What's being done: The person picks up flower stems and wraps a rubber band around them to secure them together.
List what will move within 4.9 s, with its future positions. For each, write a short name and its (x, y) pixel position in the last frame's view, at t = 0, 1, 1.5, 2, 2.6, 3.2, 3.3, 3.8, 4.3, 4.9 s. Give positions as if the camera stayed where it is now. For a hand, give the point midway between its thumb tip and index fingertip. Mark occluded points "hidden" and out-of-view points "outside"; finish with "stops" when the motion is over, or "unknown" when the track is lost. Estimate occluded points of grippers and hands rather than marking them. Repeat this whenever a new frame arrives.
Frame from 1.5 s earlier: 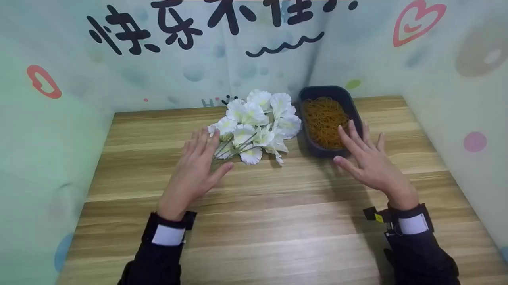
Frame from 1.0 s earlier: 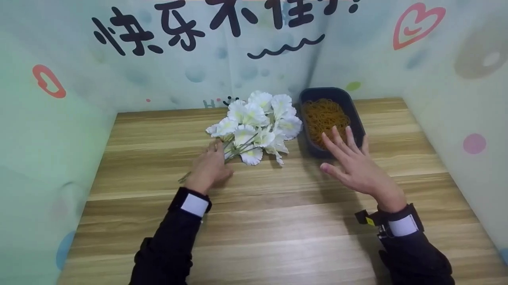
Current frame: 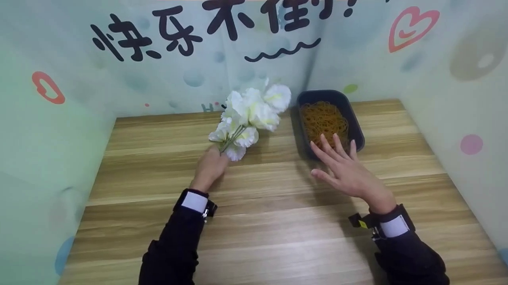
bunch of white artificial flowers: (244, 123) (205, 103) (196, 118) (183, 150) (187, 150) (185, 151) (185, 153) (185, 155) (182, 153) (173, 156)
left hand: (222, 147) (232, 137) (251, 147) (241, 155) (223, 153) (223, 151) (224, 152) (224, 154) (222, 154) (213, 150)
right hand: (310, 152) (292, 159) (265, 166) (283, 175) (284, 172) (284, 164) (287, 162) (283, 166) (285, 163) (325, 122)

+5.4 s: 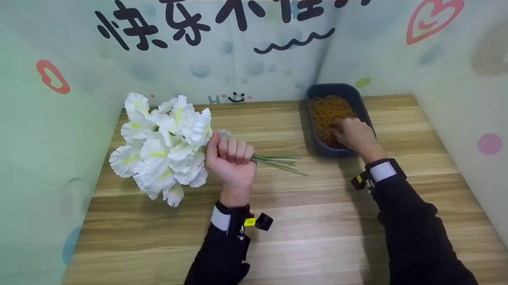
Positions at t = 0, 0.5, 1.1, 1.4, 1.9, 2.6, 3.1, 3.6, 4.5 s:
bunch of white artificial flowers: (178, 150) (179, 151) (176, 152) (176, 152) (176, 152) (176, 151) (178, 150) (183, 147) (190, 141)
orange rubber band: hidden hidden hidden hidden (336, 118) (311, 149) (303, 151) (294, 156) (287, 161)
left hand: (220, 139) (219, 138) (219, 138) (218, 138) (219, 138) (219, 138) (223, 138) (227, 140) (231, 141)
right hand: (330, 122) (333, 121) (339, 107) (340, 107) (337, 109) (314, 142) (306, 145) (297, 147) (294, 157)

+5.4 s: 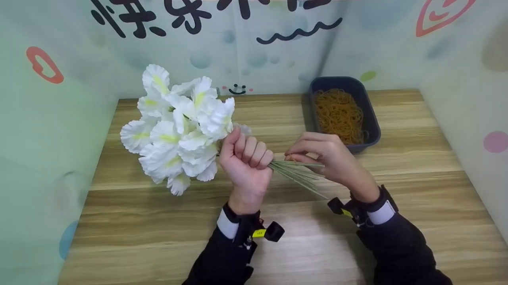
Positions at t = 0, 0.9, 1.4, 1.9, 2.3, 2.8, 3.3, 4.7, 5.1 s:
bunch of white artificial flowers: (192, 134) (172, 145) (160, 149) (159, 145) (165, 134) (181, 119) (188, 120) (174, 143) (159, 150)
orange rubber band: (284, 160) (263, 172) (260, 169) (263, 170) (272, 165) (279, 165) (283, 164) (269, 164) (260, 166)
left hand: (237, 138) (209, 137) (198, 138) (202, 136) (213, 134) (225, 130) (232, 132) (213, 136) (197, 139)
right hand: (286, 152) (262, 171) (259, 183) (266, 183) (278, 168) (287, 151) (286, 142) (269, 162) (259, 179)

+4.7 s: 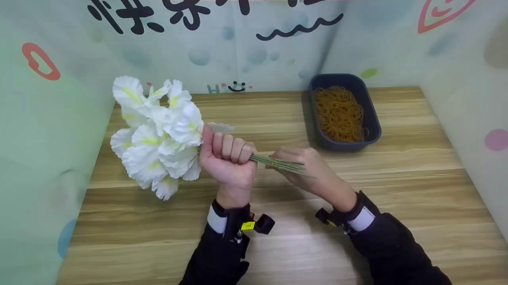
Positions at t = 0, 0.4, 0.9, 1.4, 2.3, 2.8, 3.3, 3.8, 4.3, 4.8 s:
bunch of white artificial flowers: (172, 141) (158, 148) (151, 144) (163, 129) (181, 129) (179, 130) (168, 136) (159, 139) (151, 137) (153, 132)
orange rubber band: (268, 162) (259, 164) (263, 159) (276, 158) (282, 162) (280, 166) (270, 165) (264, 165) (264, 168) (269, 167)
left hand: (212, 134) (196, 136) (199, 136) (216, 132) (225, 133) (222, 134) (212, 135) (204, 136) (205, 137) (210, 137)
right hand: (268, 160) (259, 177) (269, 165) (294, 134) (279, 141) (274, 149) (265, 164) (260, 177) (262, 181) (272, 175)

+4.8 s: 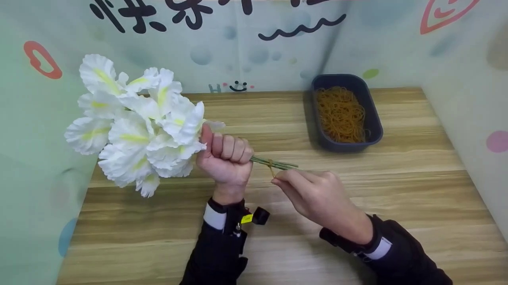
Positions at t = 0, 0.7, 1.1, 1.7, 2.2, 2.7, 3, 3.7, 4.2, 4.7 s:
bunch of white artificial flowers: (155, 131) (157, 124) (157, 126) (158, 128) (158, 128) (157, 128) (160, 125) (173, 124) (175, 126) (170, 128)
orange rubber band: (271, 167) (276, 166) (277, 165) (277, 165) (275, 166) (273, 167) (276, 168) (281, 175) (283, 173) (281, 170)
left hand: (212, 137) (219, 138) (217, 137) (213, 137) (211, 137) (209, 137) (211, 137) (222, 138) (223, 137) (218, 137)
right hand: (274, 175) (287, 161) (294, 159) (302, 164) (302, 164) (298, 165) (299, 164) (282, 165) (283, 163) (287, 154)

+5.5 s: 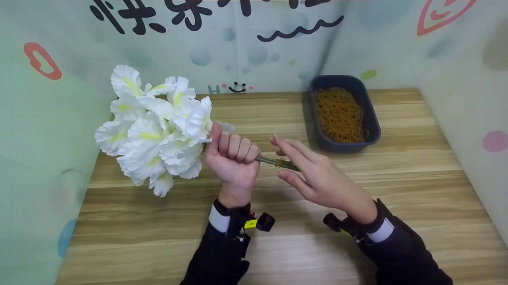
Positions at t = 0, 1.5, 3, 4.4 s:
bunch of white artificial flowers: (169, 135) (169, 131) (242, 80) (274, 122)
orange rubber band: (280, 163) (279, 162) (288, 172) hidden
left hand: (219, 136) (222, 133) (274, 144) (277, 163)
right hand: (274, 149) (279, 162) (287, 173) (283, 191)

